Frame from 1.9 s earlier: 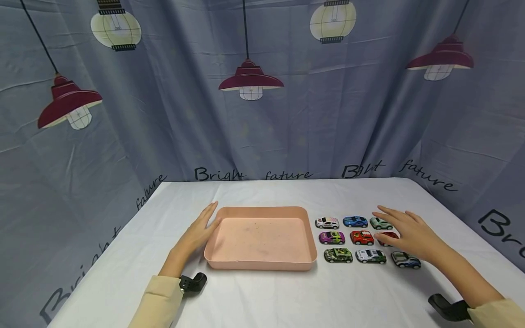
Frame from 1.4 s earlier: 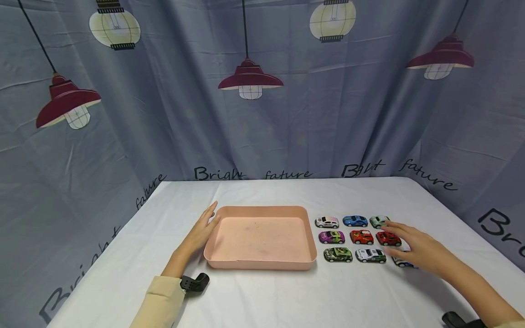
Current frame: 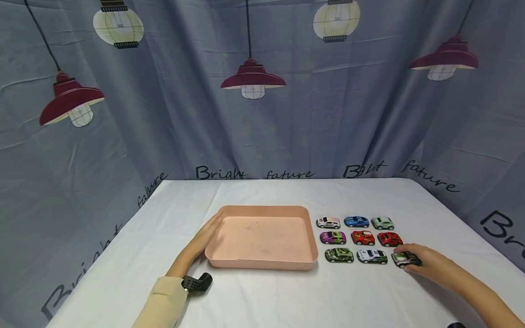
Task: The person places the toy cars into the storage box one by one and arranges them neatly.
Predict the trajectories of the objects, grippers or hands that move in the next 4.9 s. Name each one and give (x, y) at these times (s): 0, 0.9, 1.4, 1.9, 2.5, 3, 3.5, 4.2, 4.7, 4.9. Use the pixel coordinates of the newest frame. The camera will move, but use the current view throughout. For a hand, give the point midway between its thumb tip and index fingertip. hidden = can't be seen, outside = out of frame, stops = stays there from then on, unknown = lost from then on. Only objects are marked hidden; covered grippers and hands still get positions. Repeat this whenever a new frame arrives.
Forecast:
white, green and blue toy race car: (407, 260) (407, 257) (399, 244) (377, 234) (351, 228) (331, 226) (310, 226) (278, 228) (254, 232) (245, 233)
right hand: (405, 261) (406, 257) (397, 246) (376, 234) (352, 227) (335, 226) (313, 226) (281, 228) (256, 232) (248, 234)

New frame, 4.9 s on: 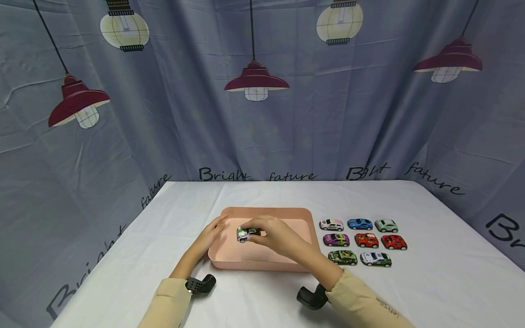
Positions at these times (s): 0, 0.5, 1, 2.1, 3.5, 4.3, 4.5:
white, green and blue toy race car: (249, 234) (239, 241) (238, 252) stops
right hand: (251, 235) (241, 241) (239, 252) (239, 253) (257, 227) (289, 225) (300, 225)

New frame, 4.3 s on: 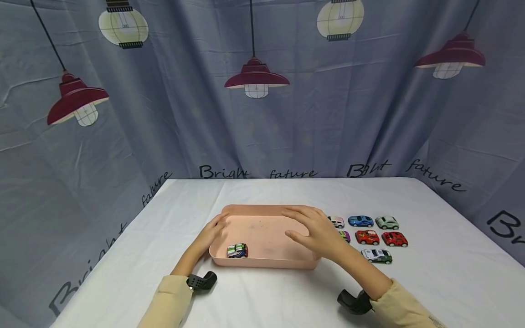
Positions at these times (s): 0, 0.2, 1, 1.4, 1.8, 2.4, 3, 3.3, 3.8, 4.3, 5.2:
red toy car with black windows: (395, 239) (395, 239) (395, 239) (395, 239) (395, 239) (395, 239) (395, 239) (393, 239) (395, 235) (389, 226) (360, 218)
right hand: (289, 223) (300, 223) (344, 220) (366, 214) (386, 209) (400, 219) (401, 236) (400, 237) (401, 235) (395, 226) (367, 217)

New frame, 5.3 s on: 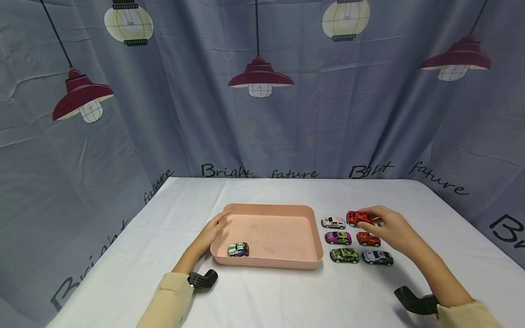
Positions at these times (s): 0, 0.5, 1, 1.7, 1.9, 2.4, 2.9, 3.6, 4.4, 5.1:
red toy car with black windows: (359, 219) (332, 218) (302, 224) (267, 232) (258, 232) (242, 232) (239, 235) stops
right hand: (364, 219) (337, 218) (307, 225) (272, 231) (263, 232) (247, 234) (243, 236) (244, 237) unknown

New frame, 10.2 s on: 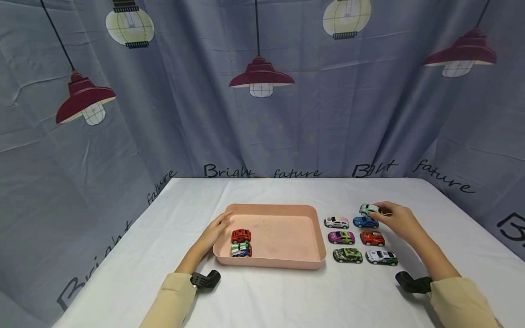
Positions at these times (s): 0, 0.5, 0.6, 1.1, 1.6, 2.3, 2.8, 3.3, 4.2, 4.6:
mint green toy car: (371, 210) (343, 214) (338, 215) (311, 223) (288, 231) (253, 235) (248, 222) (244, 222) stops
right hand: (377, 210) (349, 212) (344, 213) (317, 222) (294, 231) (258, 234) (253, 222) (248, 220) (251, 220) (255, 219)

